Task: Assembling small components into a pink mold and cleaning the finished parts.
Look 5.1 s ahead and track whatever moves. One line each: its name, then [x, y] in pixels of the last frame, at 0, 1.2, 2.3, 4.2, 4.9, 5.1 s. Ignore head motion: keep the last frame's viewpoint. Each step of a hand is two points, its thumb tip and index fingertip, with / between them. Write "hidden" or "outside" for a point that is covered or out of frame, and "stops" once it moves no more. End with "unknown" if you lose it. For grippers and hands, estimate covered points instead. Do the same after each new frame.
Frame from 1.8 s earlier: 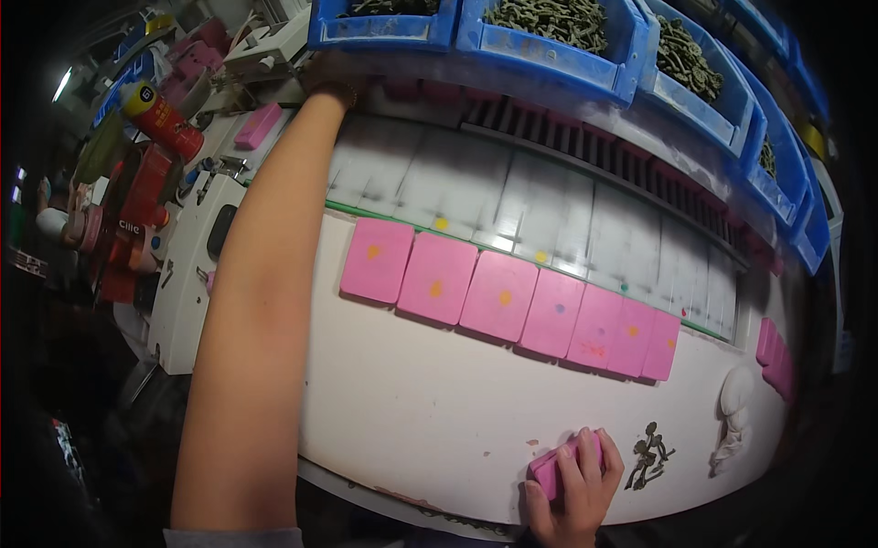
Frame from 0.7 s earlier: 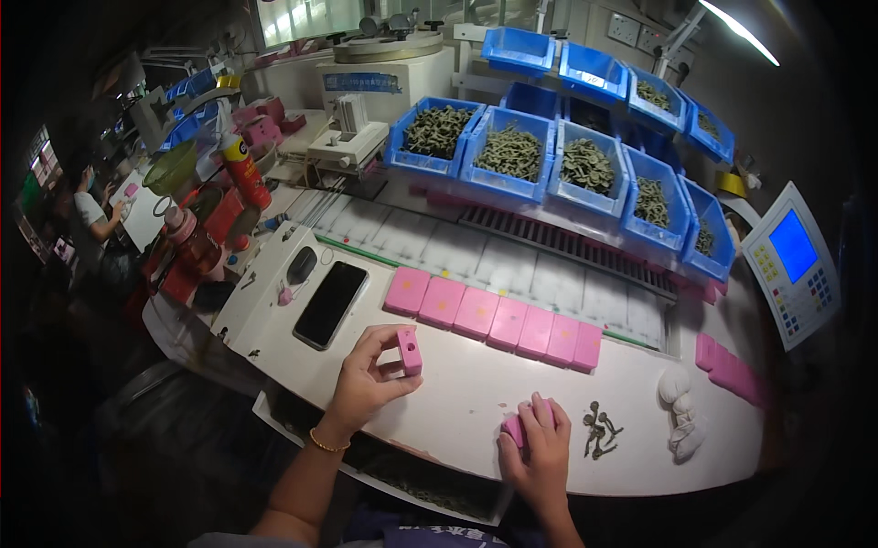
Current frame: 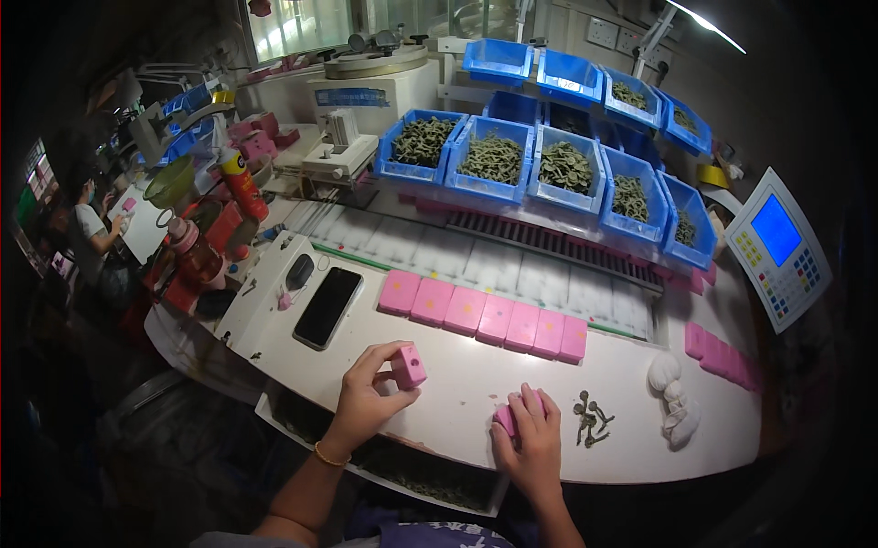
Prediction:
pink rubber mold: [407, 367] [394, 369] [435, 262] [447, 285] [443, 276] [440, 276]
left hand: [417, 392]/[412, 349] [409, 377]/[389, 351] [455, 273]/[430, 235] [461, 307]/[445, 251] [460, 296]/[439, 242] [458, 293]/[436, 242]

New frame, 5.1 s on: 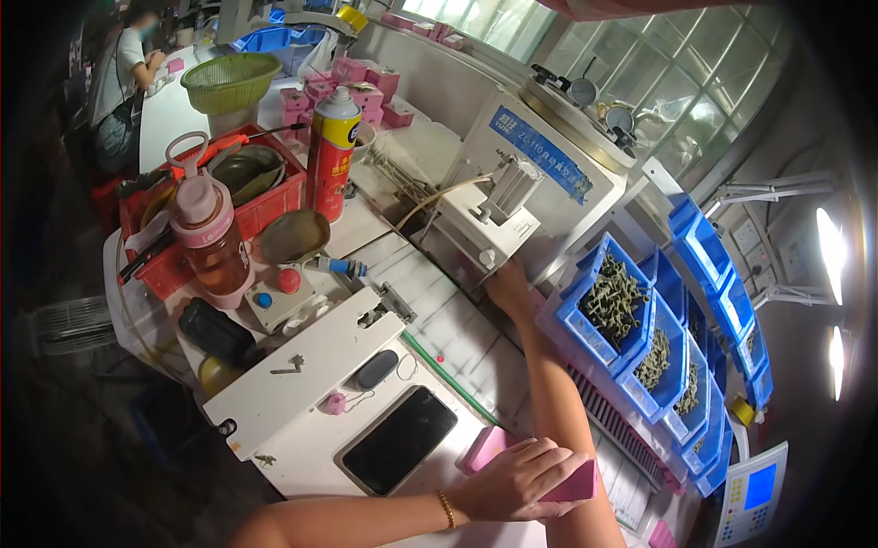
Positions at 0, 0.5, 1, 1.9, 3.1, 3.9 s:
pink rubber mold: [567, 481] [556, 463] [555, 477] [535, 542] [537, 535] [558, 524]
pink rubber mold: hidden [502, 315] [502, 370] [493, 361] stops
left hand: [573, 502]/[584, 448] [569, 486]/[572, 432] [560, 495]/[571, 453] outside/[539, 527] outside/[524, 526] [520, 532]/[542, 504]
right hand: [479, 270]/[481, 245] [482, 330]/[511, 303] [480, 390]/[523, 344] outside outside/[625, 545] outside

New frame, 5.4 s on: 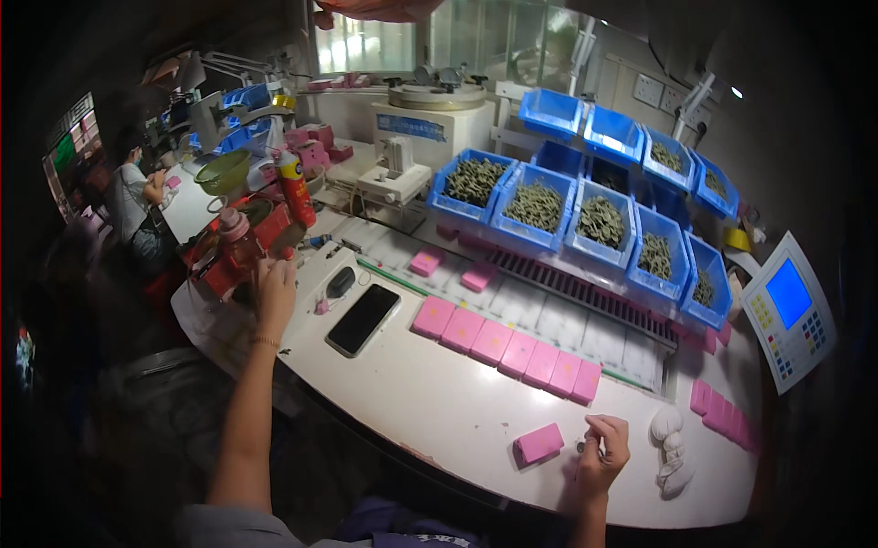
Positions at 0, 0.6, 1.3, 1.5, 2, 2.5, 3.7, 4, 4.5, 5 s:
pink rubber mold: [538, 444] [538, 444] [538, 444] [538, 444] [538, 444] [538, 444] [538, 444] [538, 444] [543, 450] [524, 468]
left hand: [293, 268]/[287, 269] [401, 382]/[399, 381] [407, 387]/[403, 389] stops
right hand: [593, 436]/[589, 421] [625, 469]/[629, 453] [630, 464]/[635, 449] [631, 464]/[634, 450] [633, 464]/[635, 450] [634, 464]/[635, 451] [630, 464]/[636, 450] [622, 461]/[625, 449] [525, 486]/[560, 457] [568, 445]/[556, 440]

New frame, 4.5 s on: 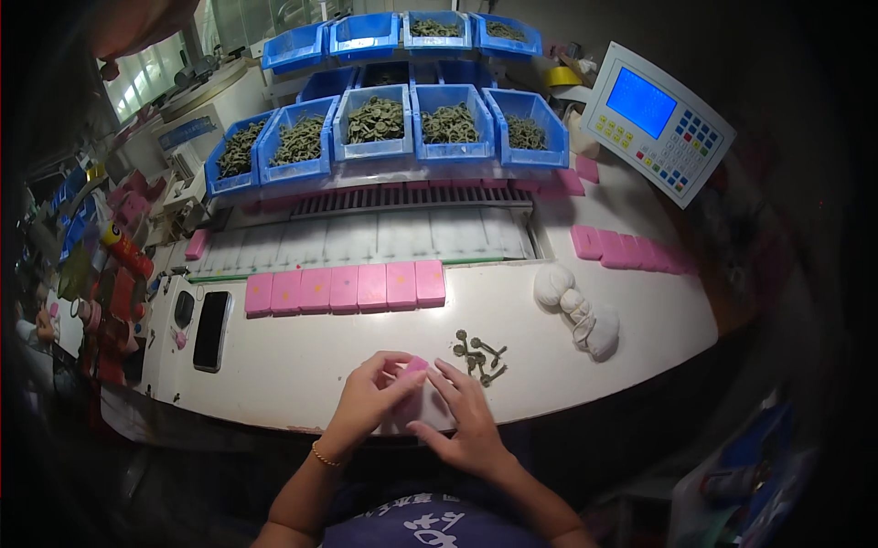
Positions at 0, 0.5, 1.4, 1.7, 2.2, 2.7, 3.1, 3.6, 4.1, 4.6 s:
pink rubber mold: [416, 373] [407, 399] [385, 404] [406, 405] [397, 407] [358, 402] [401, 400] [401, 375] [385, 387] [305, 376]
white cloth powder pouch: [578, 310] [578, 310] [578, 310] [578, 310] [578, 310] [578, 310] [456, 381] [421, 420] [563, 345] [563, 345]
small green molded part: hidden [399, 416] [371, 404] [380, 381] [393, 346] stops
left hand: [421, 377]/[409, 354] [382, 392]/[420, 408] [374, 393]/[374, 374] [410, 405]/[406, 386] [392, 406]/[383, 386] [316, 351]/[372, 367] [371, 344]/[416, 358] [371, 350]/[411, 367] [401, 382]/[410, 380] [339, 389]/[318, 355]
right hand: [418, 417]/[428, 374] [436, 356]/[426, 356] [409, 413]/[401, 394] [413, 417]/[410, 405] [412, 395]/[428, 362] [515, 333]/[520, 295] [454, 412]/[425, 402] [446, 447]/[406, 430] [468, 395]/[465, 363] [415, 396]/[413, 379]

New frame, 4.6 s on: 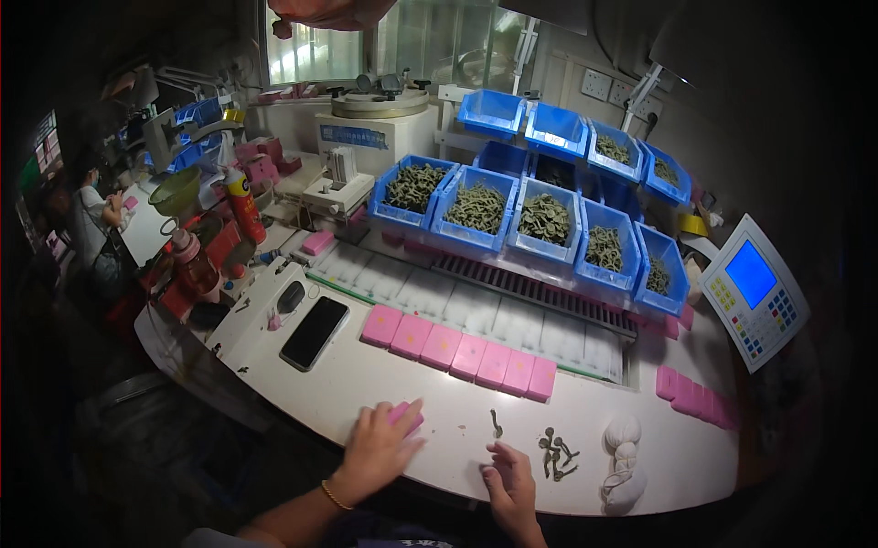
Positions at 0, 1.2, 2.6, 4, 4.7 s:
pink rubber mold: [403, 418] [328, 247] stops
pink rubber mold: [542, 378] [492, 466] [458, 472] [460, 467] [466, 472]
white cloth powder pouch: [623, 463] [623, 463] [623, 463] [605, 450] [469, 510]
left hand: [422, 438]/[418, 403] [481, 449]/[503, 457] [455, 479]/[434, 480] [442, 408]/[476, 429] [457, 420]/[481, 439]
right hand: [487, 468]/[491, 453] [484, 494]/[510, 435] [462, 487]/[470, 471] [598, 471]/[609, 432] [494, 535]/[479, 507]

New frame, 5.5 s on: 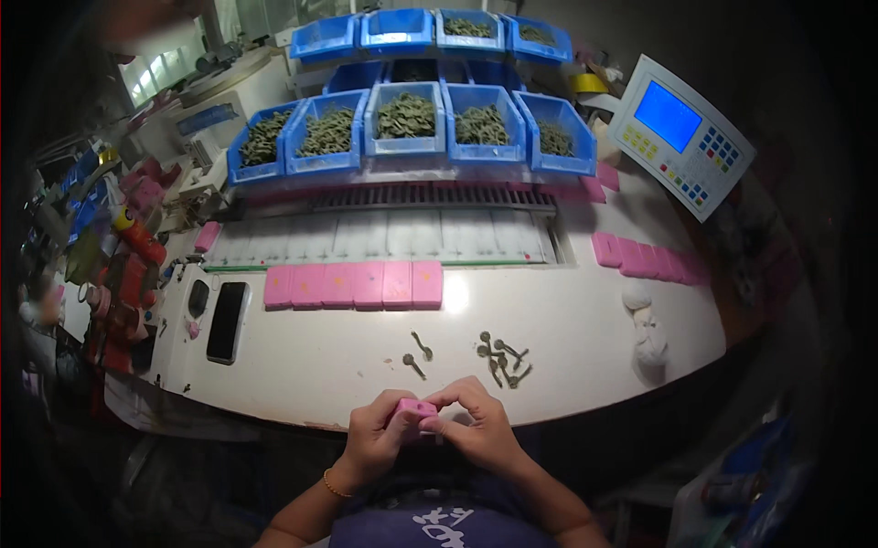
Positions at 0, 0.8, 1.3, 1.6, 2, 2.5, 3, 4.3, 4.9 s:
pink rubber mold: [416, 414] [268, 238] [273, 231] stops
pink rubber mold: [427, 284] [427, 284] [411, 385] [424, 418] [410, 407] [382, 411] [402, 401] [385, 396] [406, 403]
left hand: [413, 408]/[415, 401] [287, 242]/[270, 227] [377, 378]/[410, 376] [429, 433]/[424, 399] [426, 432]/[396, 407] [369, 404]/[357, 404] [398, 412]/[391, 414] [351, 347]/[391, 358] [381, 348]/[418, 356]
right hand: [428, 424]/[429, 394] [454, 388]/[454, 362] [420, 409]/[417, 335] [426, 426]/[415, 395] [436, 386]/[409, 388] [393, 406]/[398, 385] [414, 417]/[416, 403] [641, 326]/[638, 293] [624, 318]/[629, 286]

